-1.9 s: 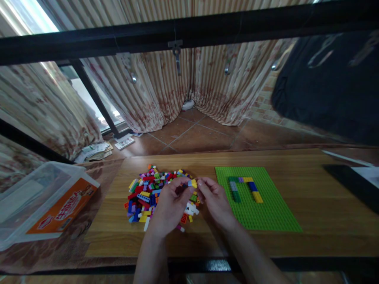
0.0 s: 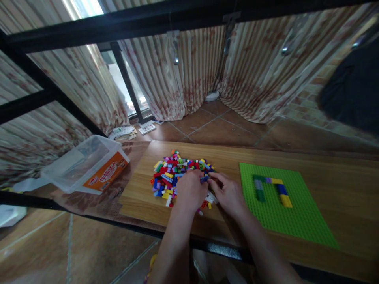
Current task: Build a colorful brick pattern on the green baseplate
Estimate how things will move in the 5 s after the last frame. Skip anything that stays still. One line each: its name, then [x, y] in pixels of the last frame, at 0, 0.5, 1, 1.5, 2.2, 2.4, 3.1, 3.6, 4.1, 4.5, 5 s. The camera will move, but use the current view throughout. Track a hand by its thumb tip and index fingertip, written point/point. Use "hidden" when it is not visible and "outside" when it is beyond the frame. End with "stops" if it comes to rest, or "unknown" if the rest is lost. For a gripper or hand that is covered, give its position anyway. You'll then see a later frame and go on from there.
long dark blue brick: hidden hidden hidden hidden hidden hidden hidden hidden [178, 195] [195, 182] [228, 186]
left hand: [205, 182]/[204, 179] [158, 174]/[160, 166] [164, 174]/[168, 170] [170, 171]/[175, 170] [171, 167]/[175, 166] [170, 167]/[175, 166] [175, 166]/[178, 165] [176, 167]/[179, 166] [176, 167]/[180, 165] [189, 170]/[191, 169] [229, 182]/[228, 184]
right hand: [210, 179]/[206, 176] [213, 178]/[208, 177] [211, 179]/[208, 178] [208, 181]/[204, 179] [186, 211]/[180, 214] [188, 208]/[180, 204] [179, 199]/[179, 196] [180, 199]/[179, 196] [180, 199]/[179, 200] [199, 184]/[198, 184] [228, 191]/[224, 184]

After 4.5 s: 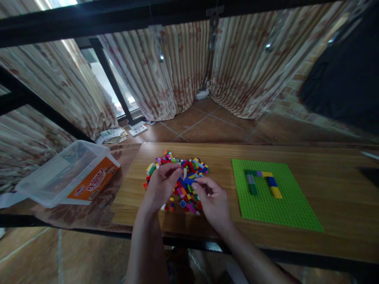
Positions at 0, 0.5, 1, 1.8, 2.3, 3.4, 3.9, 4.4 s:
long dark blue brick: [189, 182] [222, 184] [271, 184] [261, 190] stops
left hand: [182, 171]/[184, 169] [223, 180]/[222, 182] [243, 190]/[247, 190] [253, 201]/[259, 188] [252, 203]/[256, 189] [258, 203]/[260, 188] [262, 205]/[262, 192] [262, 204]/[263, 192]
right hand: [193, 185]/[192, 185] [222, 189]/[218, 182] [277, 188]/[272, 183] [264, 191]/[259, 187] [262, 191]/[259, 187] [271, 184]/[267, 173] [265, 186]/[263, 174] [264, 187]/[261, 174]

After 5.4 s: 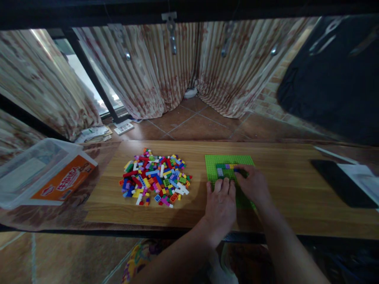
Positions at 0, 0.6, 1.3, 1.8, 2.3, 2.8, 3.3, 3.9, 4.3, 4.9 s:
lime green brick: hidden hidden hidden hidden hidden hidden [174, 161] hidden hidden [200, 171]
narrow white brick: hidden hidden hidden hidden hidden hidden [178, 163] [192, 171] [194, 170] [197, 170]
left hand: [232, 196]/[234, 183] [230, 195]/[232, 183] [231, 193]/[229, 189] [228, 194]/[227, 188] [159, 160]/[160, 151] [149, 163]/[155, 158] [175, 163]/[175, 159] [194, 161]/[195, 161] [194, 158]/[199, 168] [197, 155]/[197, 172]
right hand: [236, 172]/[233, 169] [237, 169]/[235, 166] [236, 166]/[234, 165] [224, 167]/[223, 166] [217, 169]/[216, 168] [212, 169]/[211, 168] [196, 174]/[196, 168] [193, 177]/[194, 166] [194, 177]/[198, 161] [198, 174]/[198, 171]

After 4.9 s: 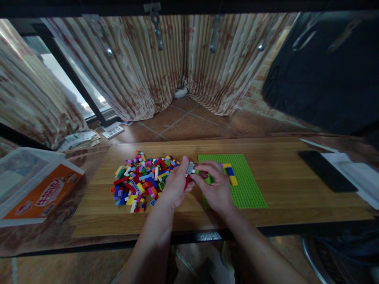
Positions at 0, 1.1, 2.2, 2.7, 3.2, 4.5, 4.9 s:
gray brick: [190, 168] [178, 167] [179, 166] [178, 163] hidden [194, 169] [180, 165]
lime green brick: [196, 171] [182, 169] [186, 181] [185, 183] stops
narrow white brick: [193, 170] hidden hidden [182, 167] [186, 166] [193, 163] [194, 166]
left hand: [191, 155]/[193, 172] [180, 153]/[185, 167] [181, 155]/[183, 164] [184, 160]/[177, 163] [188, 161]/[184, 160] [200, 165]/[197, 167] [181, 162]/[181, 160]
right hand: [194, 175]/[193, 171] [190, 180]/[189, 183] [188, 182]/[184, 178] [190, 175]/[187, 169] [197, 168]/[191, 169] [200, 167]/[196, 166] [200, 168]/[197, 168]

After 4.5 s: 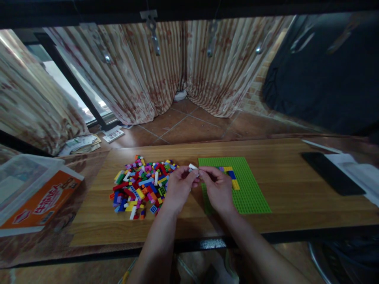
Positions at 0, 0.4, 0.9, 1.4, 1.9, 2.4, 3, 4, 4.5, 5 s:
gray brick: [195, 174] [181, 170] [165, 165] [189, 173] [211, 173] [195, 188] [189, 189] stops
narrow white brick: [193, 167] [195, 170] [184, 177] stops
left hand: [201, 170]/[198, 172] [181, 167]/[181, 164] [170, 165]/[169, 159] [191, 169]/[190, 164] [206, 171]/[203, 166] [168, 161]/[164, 159] [144, 165]/[143, 162] [103, 172]/[102, 170] [145, 172]/[145, 167] [165, 174]/[166, 170]
right hand: [200, 171]/[197, 170] [201, 172]/[197, 172] [188, 184]/[182, 185] [193, 180]/[191, 168] [210, 179]/[210, 171] [195, 193]/[192, 190] [191, 190]/[187, 188] [153, 200]/[151, 192] [163, 183]/[163, 177] [167, 180]/[166, 180]

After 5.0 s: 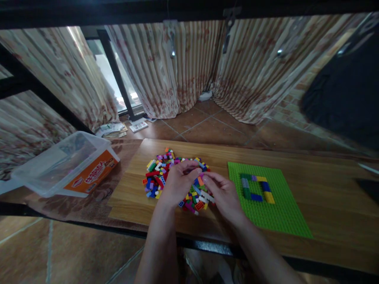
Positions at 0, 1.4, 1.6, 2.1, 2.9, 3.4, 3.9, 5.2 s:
small orange brick: [201, 181] [206, 175] [208, 174] hidden hidden hidden hidden hidden
small red brick: hidden [199, 169] [198, 170] [202, 173] [231, 169] [283, 181] [283, 194] [284, 189]
blue brick: hidden hidden hidden [198, 174] [205, 176] [249, 193] [262, 197] [240, 180]
left hand: [202, 170]/[202, 166] [207, 173]/[205, 170] [204, 175]/[204, 170] [204, 178]/[206, 168] [209, 179]/[211, 171] [252, 193]/[255, 188] [266, 197]/[265, 191] [246, 184]/[247, 178]
right hand: [203, 176]/[199, 176] [205, 179]/[200, 173] [205, 178]/[201, 173] [205, 177]/[201, 172] [231, 169]/[226, 165] [284, 185]/[279, 182] [284, 198]/[276, 190] [282, 196]/[279, 190]

